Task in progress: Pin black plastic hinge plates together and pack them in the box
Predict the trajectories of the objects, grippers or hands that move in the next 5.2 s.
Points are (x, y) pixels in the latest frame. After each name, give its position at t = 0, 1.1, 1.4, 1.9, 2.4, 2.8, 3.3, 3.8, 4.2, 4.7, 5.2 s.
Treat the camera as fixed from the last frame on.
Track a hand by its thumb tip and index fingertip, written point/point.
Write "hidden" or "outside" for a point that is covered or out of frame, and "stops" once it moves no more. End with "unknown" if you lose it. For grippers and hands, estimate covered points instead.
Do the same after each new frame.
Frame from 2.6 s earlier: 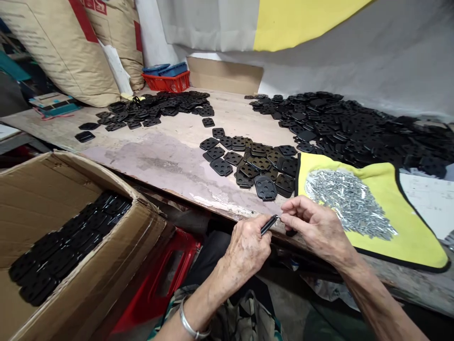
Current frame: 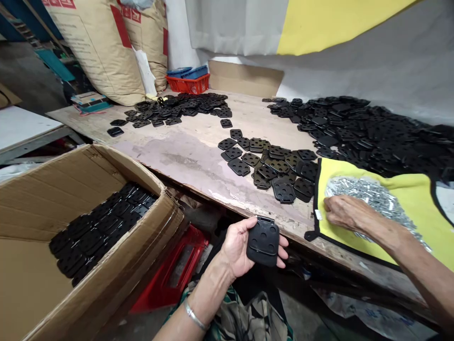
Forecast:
black perforated hinge plate: (264, 240) (279, 231) (277, 231) (304, 246) (319, 234) (332, 234) (300, 246) (268, 261) (318, 220) (291, 217) (291, 217)
black smooth hinge plate: (262, 246) (278, 236) (276, 234) (303, 249) (318, 237) (331, 237) (296, 252) (266, 269) (268, 258) (263, 239) (263, 243)
left hand: (257, 220)/(281, 235) (281, 246)/(289, 238) (270, 247)/(278, 243) (289, 234)/(296, 230) (312, 226)/(307, 216) (322, 233)/(314, 225) (304, 243)/(281, 242) (269, 240)/(268, 240) (273, 251)/(277, 245) (253, 219)/(276, 229) (257, 222)/(280, 238)

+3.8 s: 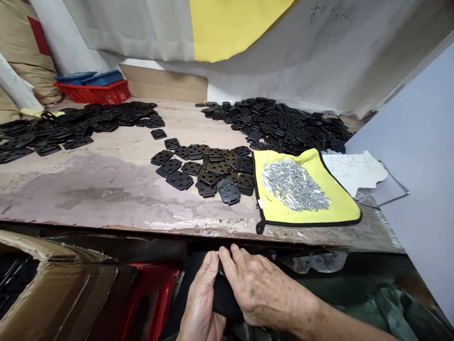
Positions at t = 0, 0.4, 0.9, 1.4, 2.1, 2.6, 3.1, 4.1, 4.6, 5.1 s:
black perforated hinge plate: (223, 282) (257, 214) (238, 218) (238, 218) (238, 218) (238, 218) (238, 218) (238, 218) (238, 218) (235, 226)
black smooth hinge plate: (223, 292) (216, 286) (211, 261) (214, 264) (205, 286) (207, 263) (204, 263) (202, 281) (201, 275) (193, 260)
small silver metal pin: hidden hidden hidden hidden (217, 254) (214, 237) (209, 235) (207, 252) hidden hidden
left hand: (221, 256)/(221, 254) (218, 275)/(226, 260) (197, 241)/(223, 241) (205, 240)/(229, 249) (207, 268)/(213, 266) (207, 248)/(215, 246) (203, 248)/(211, 247) (204, 271)/(214, 262) (208, 263)/(210, 260) (187, 243)/(200, 241)
right hand: (234, 286)/(220, 253) (251, 204)/(253, 216) (250, 206)/(251, 200) (273, 186)/(274, 192) (214, 258)/(220, 257) (209, 241)/(215, 242) (210, 236)/(215, 237) (207, 252)/(217, 247) (227, 238)/(233, 232) (229, 236)/(237, 213)

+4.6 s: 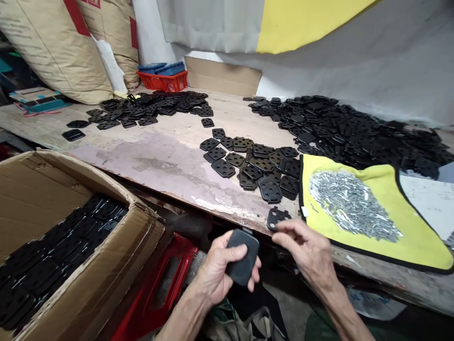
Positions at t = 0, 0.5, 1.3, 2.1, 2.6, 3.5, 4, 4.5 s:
black perforated hinge plate: (278, 219) (274, 224) (241, 257) (250, 265) (255, 260) (254, 261) (254, 257) (247, 243)
black smooth hinge plate: (241, 257) (233, 241) (238, 264) (251, 279) (253, 272) (251, 271) (253, 261) (247, 246)
small silver metal pin: hidden hidden hidden hidden hidden (326, 195) (265, 239) (252, 233)
left hand: (249, 248)/(249, 246) (230, 225)/(240, 227) (238, 242)/(247, 244) (259, 264)/(258, 259) (257, 254)/(258, 254) (246, 239)/(268, 259) (257, 272)/(257, 269) (242, 260)/(247, 257)
right hand: (269, 232)/(272, 229) (266, 231)/(277, 211) (241, 267)/(250, 235) (259, 256)/(247, 249) (320, 205)/(313, 205) (330, 193)/(329, 193) (265, 234)/(263, 234) (252, 228)/(248, 231)

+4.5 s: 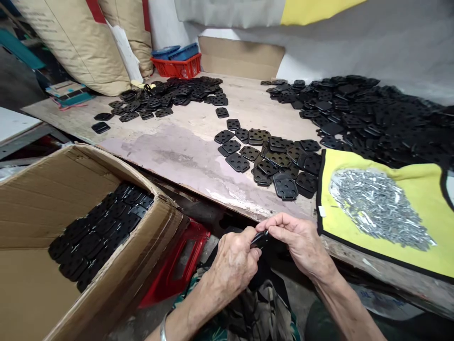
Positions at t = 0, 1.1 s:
black perforated hinge plate: (260, 239) (275, 255)
black smooth hinge plate: (260, 242) (272, 260)
left hand: (254, 253)/(259, 251) (287, 269)/(276, 244)
right hand: (265, 227)/(261, 229) (335, 210)/(328, 200)

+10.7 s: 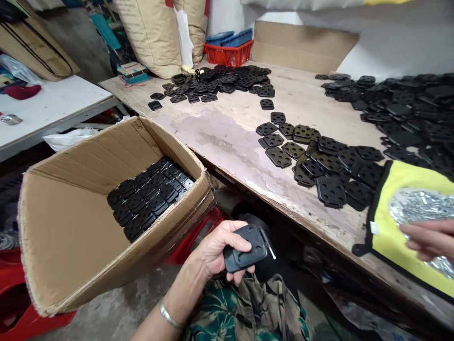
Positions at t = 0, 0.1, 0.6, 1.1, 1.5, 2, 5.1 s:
black perforated hinge plate: (248, 246) (253, 243) (248, 245) (242, 267) (235, 268) (234, 276) (167, 160)
black smooth hinge plate: (243, 250) (249, 247) (245, 249) (237, 270) (231, 271) (230, 279) (166, 162)
small silver metal pin: (272, 253) (272, 241) (269, 258) (264, 279) (254, 285) (251, 299) hidden
small silver metal pin: hidden (350, 233) (268, 239) (260, 239) (248, 252) (246, 261) hidden
left hand: (249, 247)/(256, 245) (251, 243)/(255, 239) (250, 246)/(253, 237) (242, 277)/(254, 260) (233, 279)/(247, 266) (230, 280)/(246, 273) (175, 157)/(170, 161)
right hand: (396, 223)/(408, 235) (351, 231)/(357, 233) (273, 237)/(276, 238) (260, 239)/(262, 239) (249, 248)/(250, 256) (252, 251)/(257, 271) (278, 164)/(286, 163)

